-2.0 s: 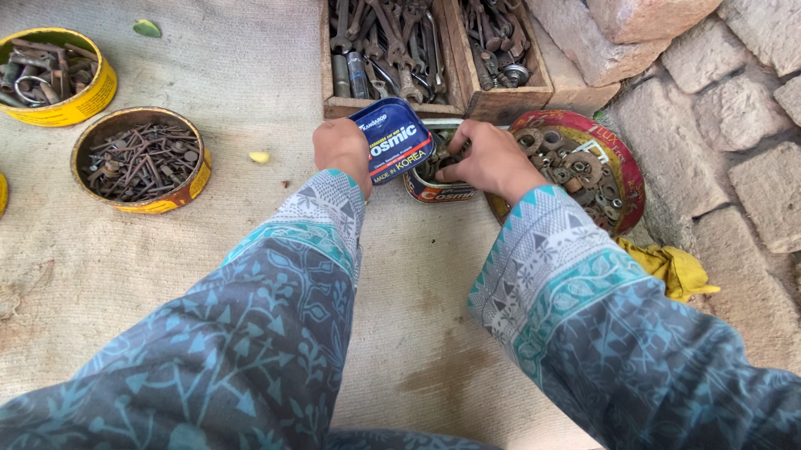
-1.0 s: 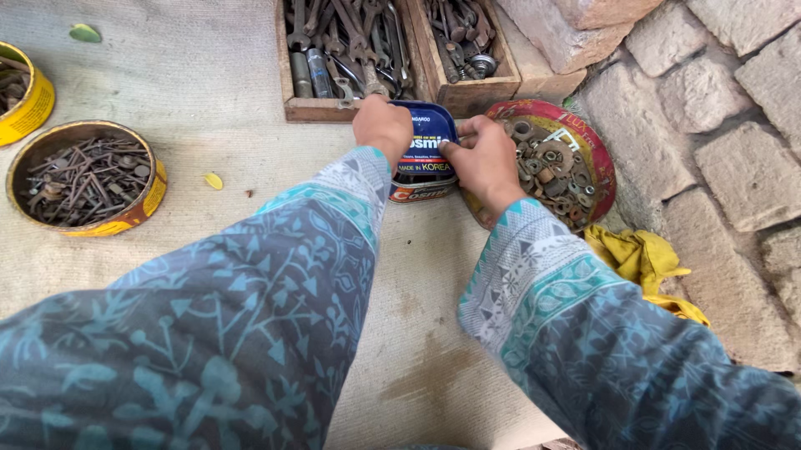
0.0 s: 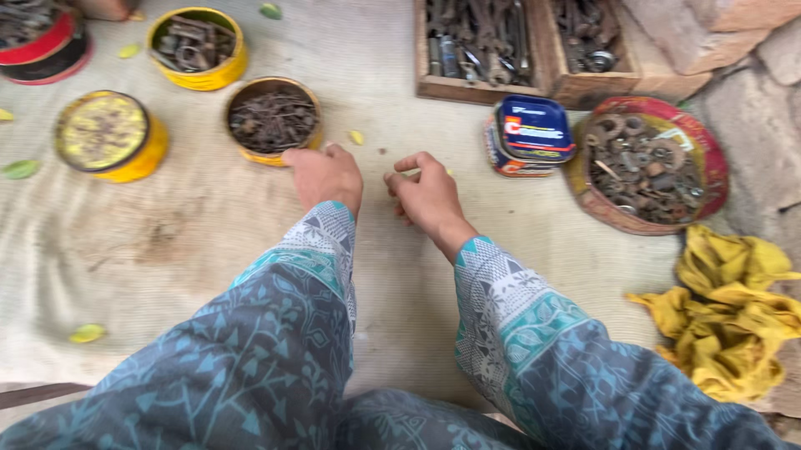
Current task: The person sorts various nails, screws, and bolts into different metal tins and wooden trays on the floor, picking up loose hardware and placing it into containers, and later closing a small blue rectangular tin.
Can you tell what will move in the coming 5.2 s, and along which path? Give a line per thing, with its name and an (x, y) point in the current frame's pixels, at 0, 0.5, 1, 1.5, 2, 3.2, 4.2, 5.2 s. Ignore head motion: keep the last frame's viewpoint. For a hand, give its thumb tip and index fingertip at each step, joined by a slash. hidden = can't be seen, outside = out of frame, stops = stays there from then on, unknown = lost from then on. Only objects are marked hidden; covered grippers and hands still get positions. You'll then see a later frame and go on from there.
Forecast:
blue Cosmic tin lid: (536, 127) (536, 127) (536, 127) (536, 127) (536, 127) (536, 127) (536, 127) (520, 137)
yellow tin of thin nails: (274, 121) (274, 126) (312, 99) (402, 126) (437, 134) (446, 134) stops
red and black tin of metal clips: (35, 37) (35, 37) (35, 37) hidden hidden outside (172, 90) (445, 223)
left hand: (335, 141)/(304, 158) (281, 161)/(249, 149) (316, 137)/(279, 117) (389, 148)/(356, 129) (399, 153)/(388, 140) (10, 68)/outside (154, 114)/(136, 88) (398, 212)/(389, 208)
right hand: (391, 183)/(399, 174) (365, 177)/(351, 142) (359, 215)/(367, 197) (442, 182)/(438, 189) (452, 168)/(445, 175) (62, 69)/(64, 85) (227, 136)/(235, 126) (528, 157)/(512, 178)

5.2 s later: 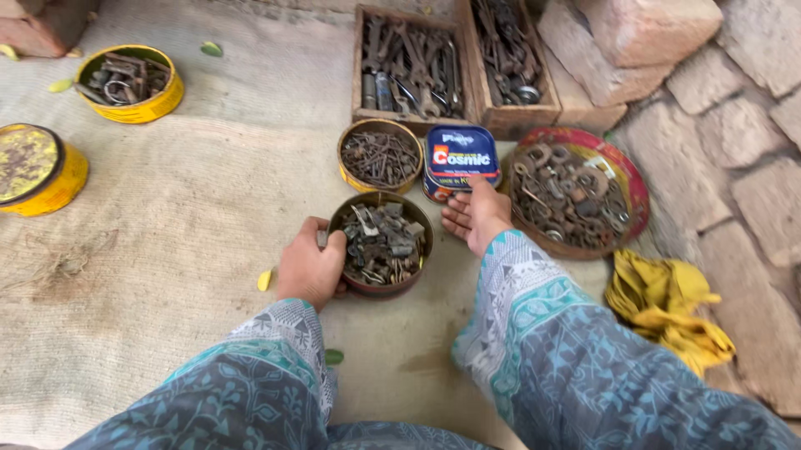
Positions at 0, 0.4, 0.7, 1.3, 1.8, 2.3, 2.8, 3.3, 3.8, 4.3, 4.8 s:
blue Cosmic tin lid: (462, 156) (465, 159) (465, 176) (501, 260) (503, 244) (488, 213) (474, 228) stops
rectangular Cosmic tin base: (453, 180) (456, 179) (454, 194) (480, 274) (473, 258) (464, 230) (466, 244) stops
red and black tin of metal clips: (380, 243) (383, 248) (376, 248) (414, 209) (471, 163) (459, 142) (452, 156) stops
yellow tin of thick bolts: (129, 84) (129, 84) (129, 84) (129, 84) (129, 84) (129, 84) (129, 84) (129, 84) (129, 84) (112, 87) (329, 247)
left hand: (338, 233)/(333, 229) (338, 236)/(332, 232) (335, 235)/(328, 233) (389, 223)/(364, 211) (457, 178)/(431, 172) (446, 168)/(429, 168) (402, 212)/(400, 225) (157, 214)/(164, 212) (104, 123)/(92, 113) (146, 116)/(129, 111) (342, 239)/(328, 221)
right hand: (471, 175)/(458, 196) (481, 178)/(464, 194) (483, 199)/(468, 213) (520, 288)/(506, 306) (511, 272)/(498, 287) (498, 243)/(483, 258) (471, 232)/(433, 262) (231, 225)/(222, 249) (186, 132)/(231, 130) (205, 133)/(221, 126) (390, 264)/(405, 262)

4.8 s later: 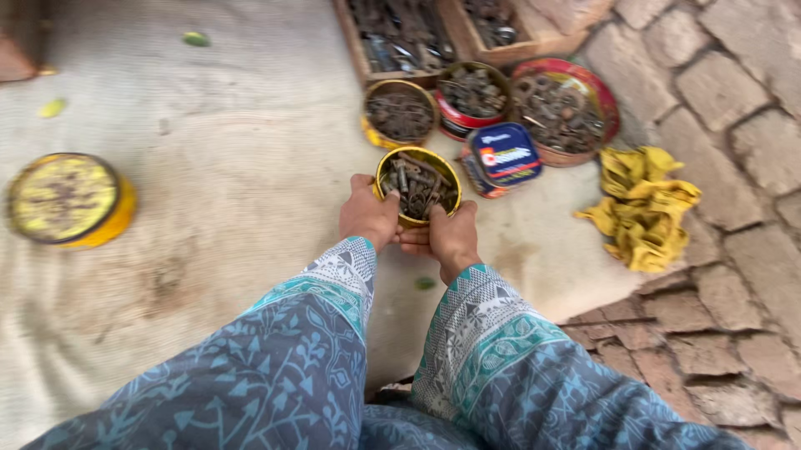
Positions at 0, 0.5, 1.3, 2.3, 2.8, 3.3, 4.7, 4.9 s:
yellow tin of thick bolts: (418, 185) (437, 191) (463, 160) stops
large orange tin of tools: outside outside outside outside outside outside (279, 27) (290, 19)
left hand: (394, 193)/(373, 182) (395, 210)/(366, 195) outside outside outside outside (257, 78)/(226, 80) (210, 115)/(172, 113)
right hand: (439, 206)/(448, 204) (440, 216)/(422, 222) outside outside outside outside/(6, 275) (318, 75)/(308, 88) (312, 81)/(345, 95)

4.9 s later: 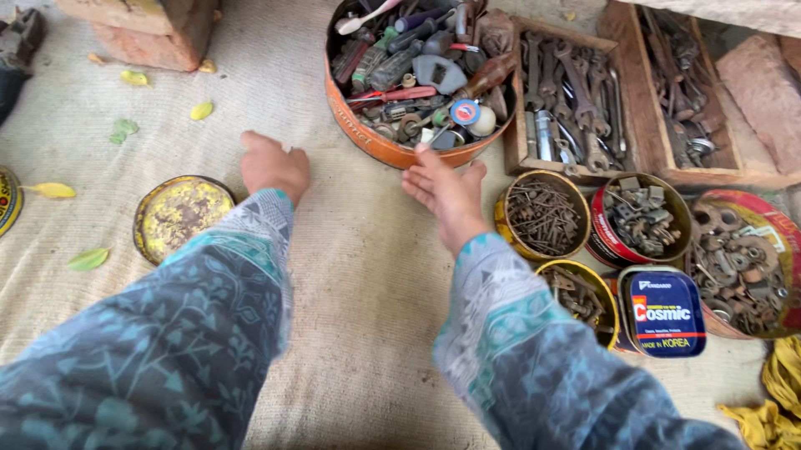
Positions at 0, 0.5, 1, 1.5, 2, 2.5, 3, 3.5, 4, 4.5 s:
large orange tin of tools: (421, 80) (441, 65) (386, 120) stops
closed yellow tin with rusty lid: (183, 217) (183, 217) (183, 217) (183, 217) (164, 275) (147, 291) (240, 317) (425, 324) (440, 335) (431, 317)
round blue tin of metal rings: (8, 200) (8, 200) (8, 200) (8, 200) (8, 200) outside (96, 268) (338, 247) (432, 217) (449, 247)
left hand: (298, 149)/(260, 139) (311, 147)/(297, 153) (406, 174)/(394, 182) (404, 202)/(408, 201) (79, 243)/(118, 256) outside/(6, 277) (94, 274)/(144, 297) (325, 230)/(342, 247) (404, 203)/(398, 229) (369, 258)/(376, 266)
right hand: (423, 149)/(454, 163) (418, 156)/(487, 148) (459, 173)/(475, 171) (466, 209)/(467, 221) (242, 243)/(282, 236) (262, 265)/(284, 250) (325, 296)/(340, 274) (467, 323)/(483, 294) (481, 317)/(484, 273) (431, 301)/(477, 274)

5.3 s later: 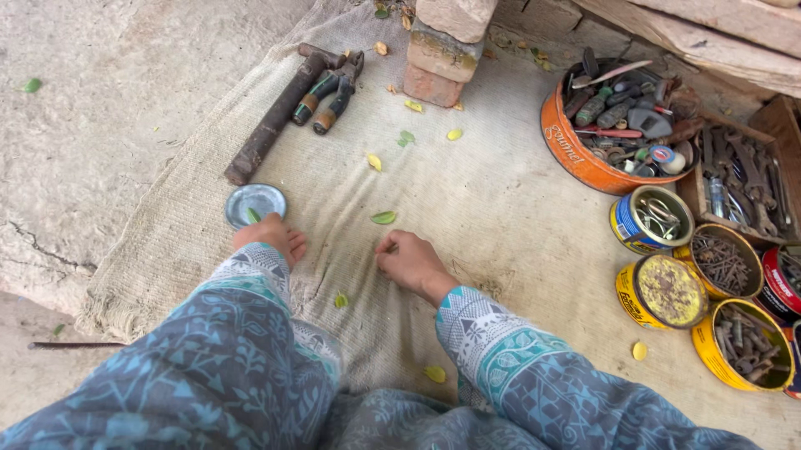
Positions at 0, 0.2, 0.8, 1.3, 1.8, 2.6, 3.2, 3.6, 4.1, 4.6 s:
round grey metal lid: (255, 206) (239, 211) (374, 176) (638, 289) (653, 244) (628, 196) (638, 179) stops
pliers with dark green handles: (329, 93) (329, 93) (329, 93) (329, 93) (329, 93) (329, 93) (329, 93) (329, 93) (329, 93) (358, 81)
left hand: (272, 224)/(282, 228) (268, 226)/(279, 231) (365, 195)/(360, 208) (568, 270)/(568, 292) (600, 241)/(585, 257) (589, 196)/(573, 207) (493, 244)/(497, 253) (381, 204)/(383, 209) (323, 126)/(315, 113) (362, 123)/(342, 99)
right hand: (380, 259)/(380, 258) (382, 253)/(379, 257) (424, 257)/(417, 261) (609, 287)/(593, 290) (627, 246)/(624, 252) (600, 211)/(604, 227) (520, 257)/(516, 270) (417, 236)/(411, 252) (350, 173)/(351, 185) (368, 146)/(365, 157)

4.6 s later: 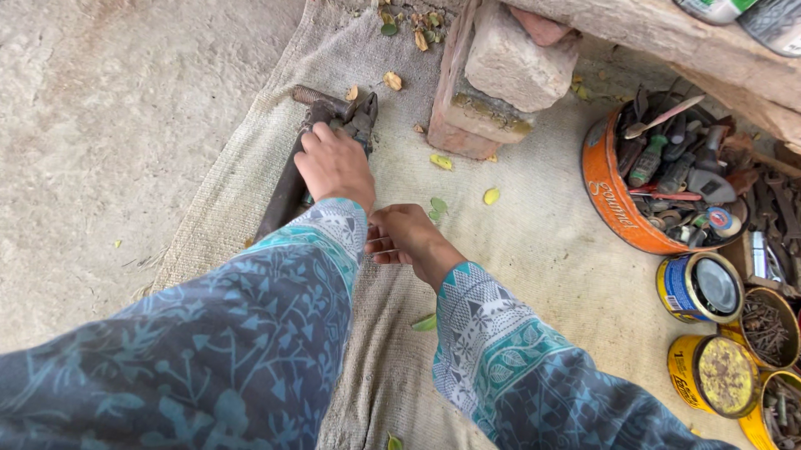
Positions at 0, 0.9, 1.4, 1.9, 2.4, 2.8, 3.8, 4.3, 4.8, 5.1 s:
pliers with dark green handles: (357, 131) (514, 231) (567, 136) (527, 143) stops
yellow rag: outside outside outside outside outside outside (514, 339) (459, 303) (507, 313) (501, 244)
left hand: (357, 174)/(329, 143) (520, 211)/(500, 228) (533, 151)/(536, 139) (566, 196)/(564, 200) (771, 405)/(780, 402) outside/(800, 446) (476, 354)/(449, 349) (381, 315)/(380, 306) (454, 354)/(438, 336) (443, 290)/(433, 283)
right hand: (373, 215)/(368, 227) (502, 260)/(478, 272) (552, 151)/(548, 178) (612, 228)/(608, 220) outside outside (556, 357)/(555, 320) (506, 321)/(490, 299) (529, 351)/(533, 320) (529, 276)/(530, 240)

